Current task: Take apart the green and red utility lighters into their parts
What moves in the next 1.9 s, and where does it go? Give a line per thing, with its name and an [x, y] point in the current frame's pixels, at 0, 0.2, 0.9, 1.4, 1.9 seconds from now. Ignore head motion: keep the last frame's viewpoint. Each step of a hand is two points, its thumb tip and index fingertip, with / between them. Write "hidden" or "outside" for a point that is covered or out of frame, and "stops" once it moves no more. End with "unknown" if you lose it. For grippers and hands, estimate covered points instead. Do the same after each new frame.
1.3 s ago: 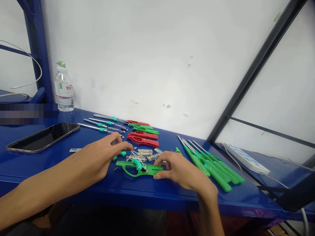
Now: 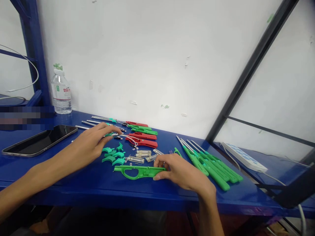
green lighter casing half: [140, 171] [151, 167] [175, 133] [173, 134] [167, 136]
metal lighter nozzle with teal collar and white wires: [109, 135] [110, 134] [124, 158] [135, 177] [133, 176]
right hand: [153, 178]/[157, 173] [167, 161]/[168, 163] [185, 139]/[188, 144] [183, 140]/[186, 144] [176, 142]/[180, 146]

